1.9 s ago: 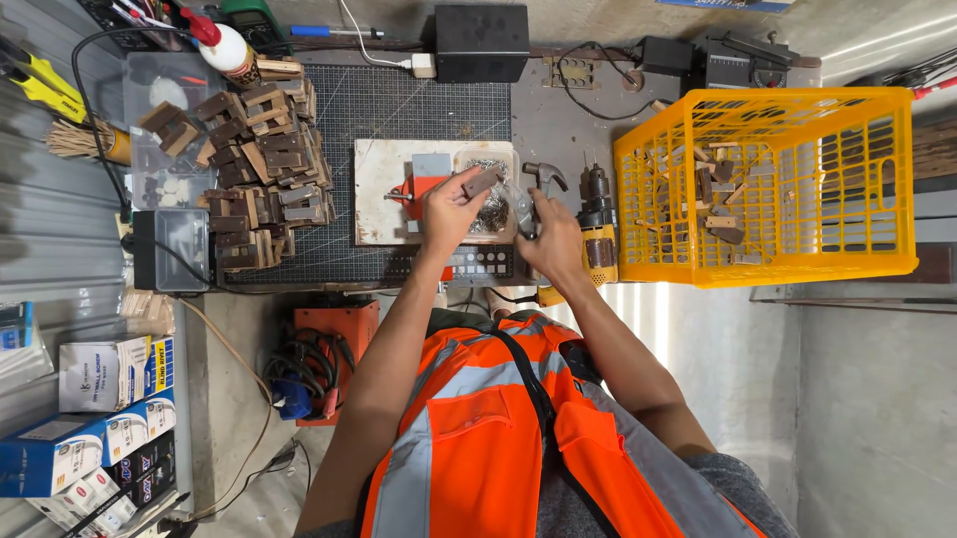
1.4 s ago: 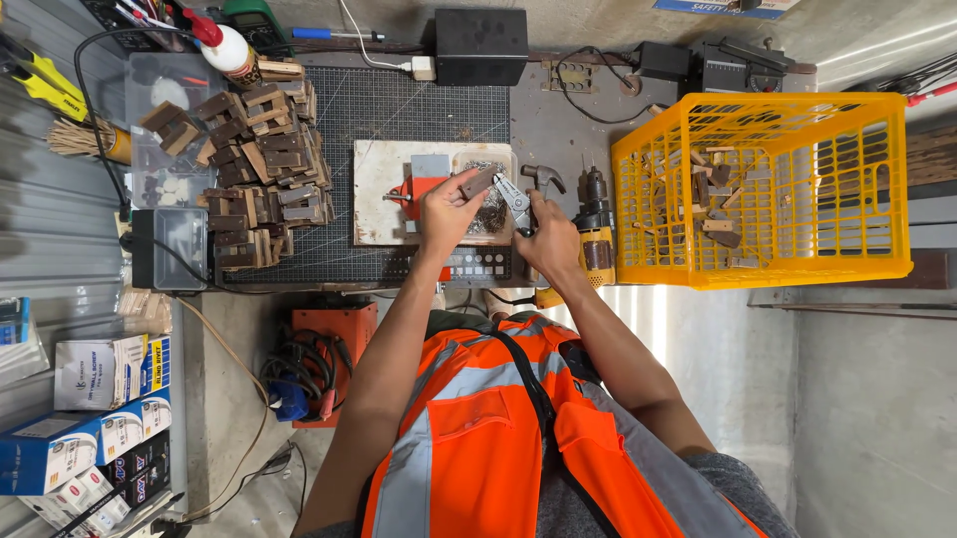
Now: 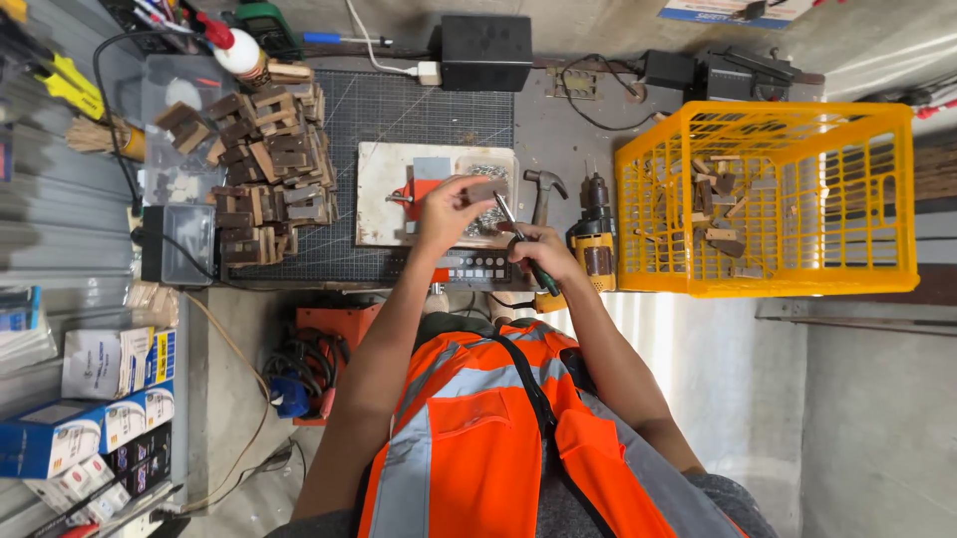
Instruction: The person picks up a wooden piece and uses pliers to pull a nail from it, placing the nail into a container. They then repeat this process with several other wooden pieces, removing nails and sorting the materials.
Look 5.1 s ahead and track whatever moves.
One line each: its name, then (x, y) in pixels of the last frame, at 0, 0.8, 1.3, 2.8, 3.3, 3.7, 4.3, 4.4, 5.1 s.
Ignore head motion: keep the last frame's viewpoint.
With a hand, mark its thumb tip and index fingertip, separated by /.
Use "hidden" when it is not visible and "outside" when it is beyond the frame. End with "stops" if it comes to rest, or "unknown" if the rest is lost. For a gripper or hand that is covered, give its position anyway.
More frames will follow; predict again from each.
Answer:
green-handled pliers: (522, 244) (573, 218) (539, 229) (504, 245) (506, 242) (506, 245) (513, 253) (514, 259) (497, 256)
nailed wooden block piece: (236, 206) (257, 195) (240, 176) (460, 201) (470, 191) (466, 188) stops
left hand: (491, 207)/(487, 179) (289, 200)/(221, 192) (277, 176)/(216, 169) (469, 185)/(466, 169) (485, 178)/(474, 168) (484, 175)/(479, 157) (483, 172)/(475, 156) (478, 170)/(470, 155) (412, 154)/(453, 187)
right hand: (516, 255)/(502, 234) (594, 209)/(555, 194) (550, 245)/(523, 214) (511, 280)/(500, 237) (510, 269)/(515, 223) (508, 277)/(505, 232) (515, 277)/(501, 232) (514, 282)/(499, 236) (501, 294)/(479, 252)

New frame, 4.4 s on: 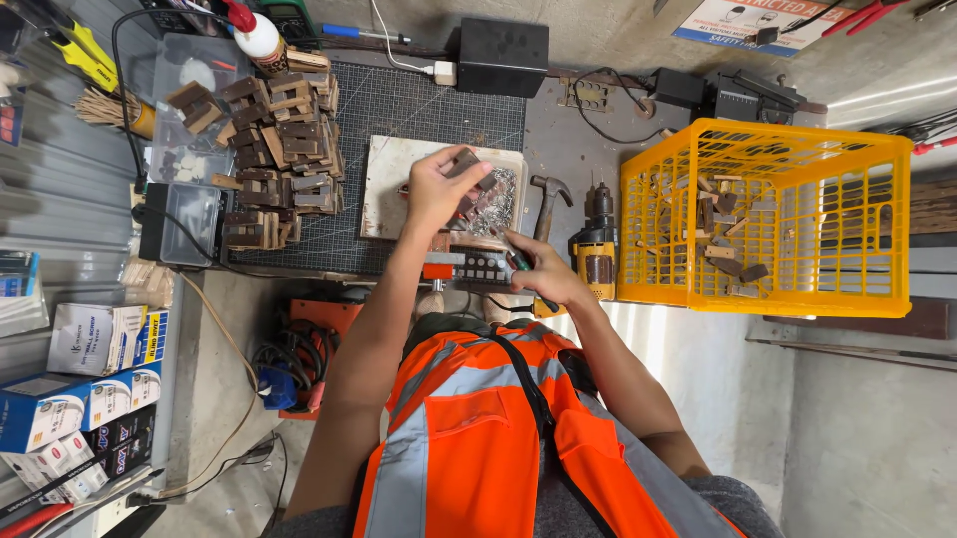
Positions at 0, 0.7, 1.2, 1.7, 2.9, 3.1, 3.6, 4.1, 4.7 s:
green-handled pliers: (516, 257) (499, 253) (507, 256) (498, 244) (511, 257) (506, 247) (524, 242) (528, 236) (538, 223)
nailed wooden block piece: (471, 176) (471, 178) (478, 179) (475, 176) (480, 181) (482, 175) (485, 180) (488, 175) (493, 186)
left hand: (485, 166)/(477, 151) (420, 147)/(459, 182) (437, 142)/(466, 179) (433, 148)/(455, 176) (441, 143)/(470, 181) (435, 145)/(466, 181) (484, 177)/(476, 153) (499, 181)/(489, 149) (491, 208)/(495, 170)
right hand: (515, 280)/(502, 233) (502, 291)/(482, 248) (515, 288)/(481, 249) (498, 274)/(504, 224) (525, 291)/(483, 253) (508, 286)/(496, 238) (531, 276)/(513, 232) (537, 270)/(532, 221) (549, 247)/(546, 200)

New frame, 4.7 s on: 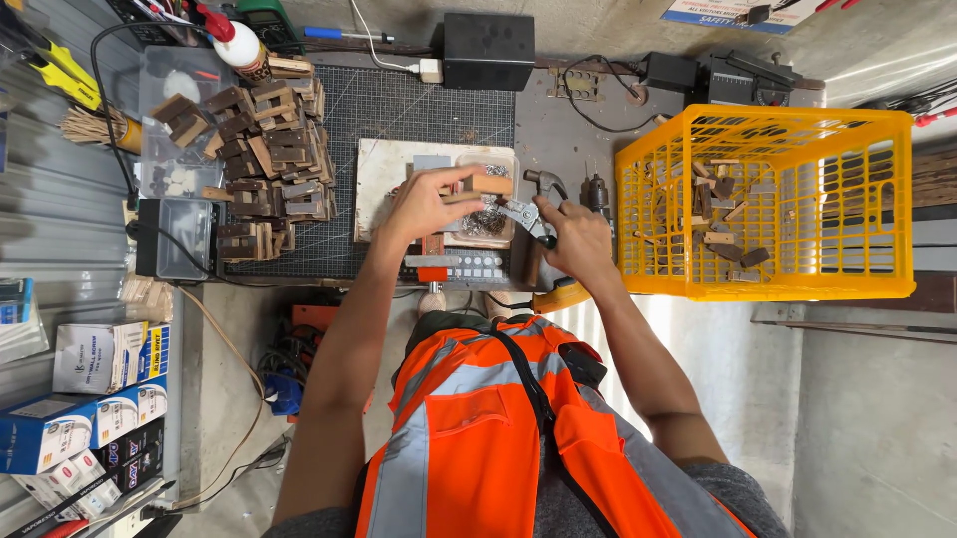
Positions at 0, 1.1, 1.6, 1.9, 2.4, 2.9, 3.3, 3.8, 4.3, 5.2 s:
green-handled pliers: (529, 221) (524, 240) (529, 222) (526, 231) (521, 212) (518, 219) (539, 199) (533, 202) (525, 202) (521, 207)
nailed wooden block piece: (481, 187) (454, 175) (477, 190) (459, 172) (468, 172) stops
left hand: (480, 208)/(482, 170) (443, 174)/(441, 172) (484, 193)/(479, 187) (466, 179)/(454, 167) (480, 188)/(457, 165) (474, 188)/(451, 167) (474, 180)/(453, 160) stops
right hand: (542, 245)/(536, 197) (525, 260)/(516, 213) (512, 233)/(528, 188) (508, 241)/(523, 193) (533, 218)/(523, 176) (521, 232)/(526, 182) (538, 229)/(553, 185) (535, 234)/(548, 181) (529, 236)/(542, 186) (527, 239)/(535, 192)

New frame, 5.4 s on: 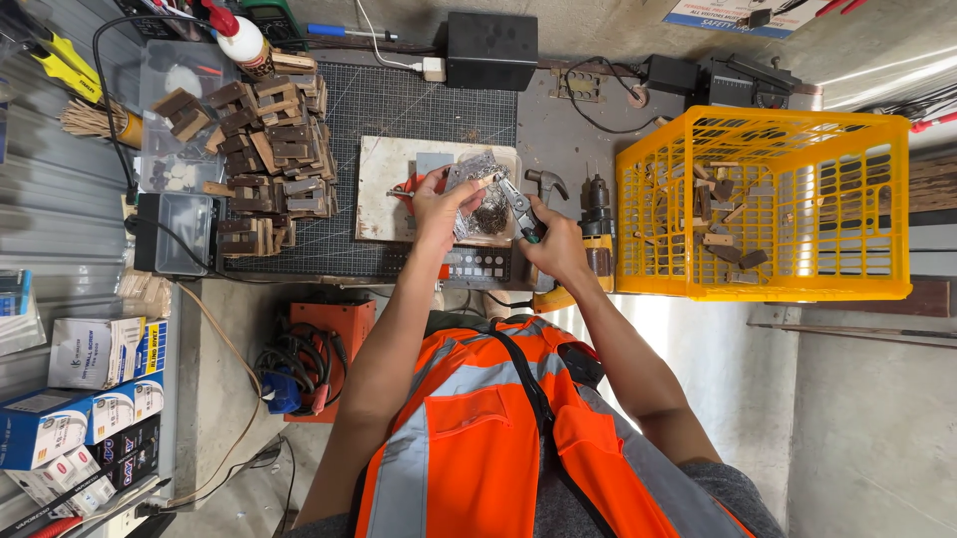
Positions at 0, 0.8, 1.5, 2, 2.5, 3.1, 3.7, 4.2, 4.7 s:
green-handled pliers: (522, 211) (530, 222) (530, 238) (517, 231) (519, 241) (525, 236) (710, 212) (539, 215) (531, 204)
nailed wooden block piece: (471, 172) (477, 176) (479, 188) (474, 194) (474, 203) (455, 213) (492, 180) (493, 183) (480, 187)
left hand: (473, 183)/(459, 166) (478, 178)/(464, 166) (484, 172)/(486, 173) (483, 186)/(491, 197) (481, 204)/(479, 211) (459, 196)/(467, 207) (484, 196)/(477, 181) (492, 197)/(487, 175) (484, 198)/(476, 175)
right hand: (524, 240)/(533, 194) (525, 243)/(524, 216) (523, 255)/(507, 212) (511, 251)/(499, 215) (515, 260)/(498, 224) (510, 243)/(517, 208) (742, 226)/(709, 168) (531, 238)/(546, 186) (527, 229)/(547, 182)

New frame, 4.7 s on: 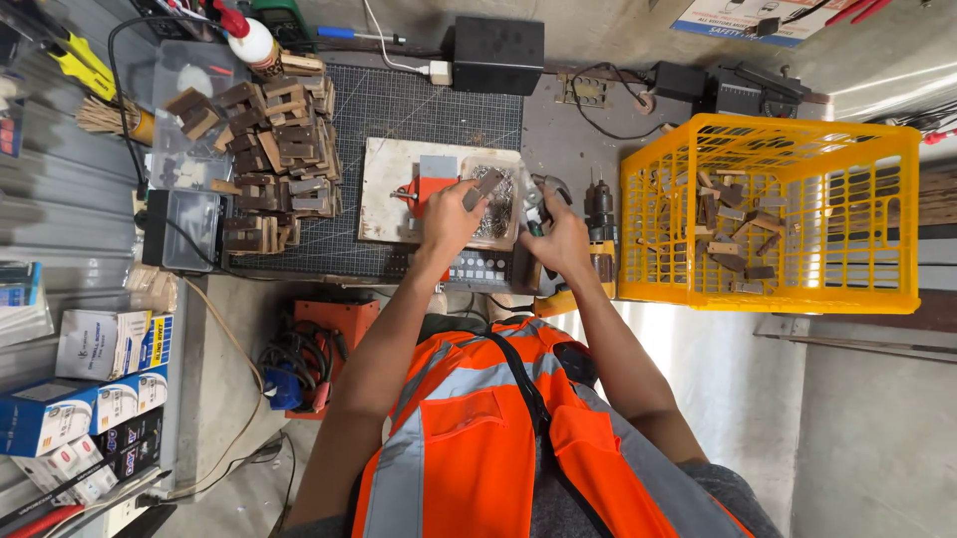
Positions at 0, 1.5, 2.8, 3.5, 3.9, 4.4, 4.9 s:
right hand: (527, 232)/(548, 187) (525, 234)/(542, 186) (513, 241)/(532, 195) stops

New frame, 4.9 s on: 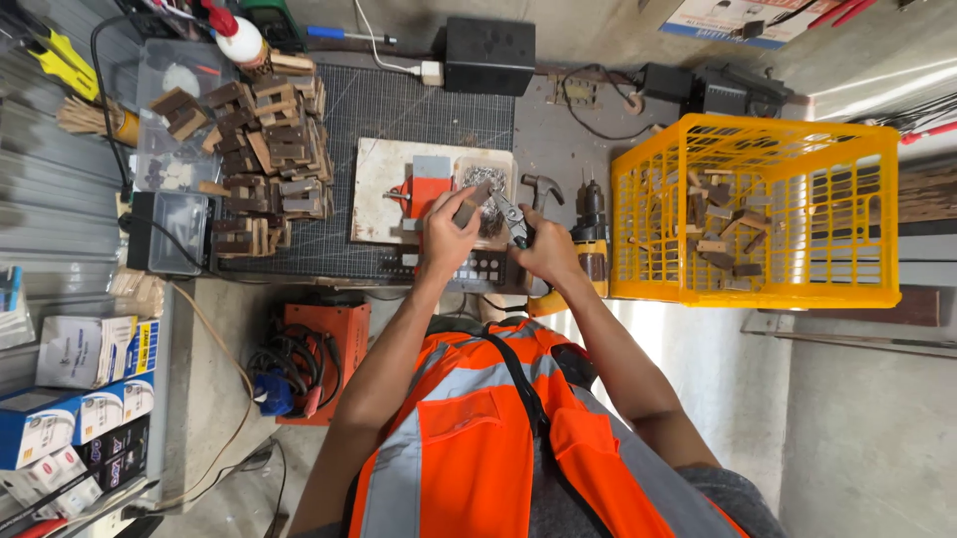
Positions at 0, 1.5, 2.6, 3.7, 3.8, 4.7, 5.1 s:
green-handled pliers: (513, 221) (506, 231) (521, 239) (580, 260) (585, 257) (523, 213) (515, 218)
nailed wooden block piece: (471, 205) (490, 199) (448, 183) hidden hidden hidden hidden
short brown wooden slat: hidden hidden hidden (494, 213) (494, 213) (487, 191) (480, 195)
left hand: (477, 209)/(473, 187) (480, 222)/(468, 215) (467, 182)/(467, 181) (493, 165)/(500, 157) (479, 189)/(485, 186) (490, 198)/(489, 191) (486, 203)/(484, 188)
right hand: (515, 248)/(527, 202) (504, 261)/(518, 210) (520, 256)/(499, 231) (572, 247)/(565, 234) (577, 247)/(570, 233) (524, 245)/(538, 198) (515, 249)/(530, 205)

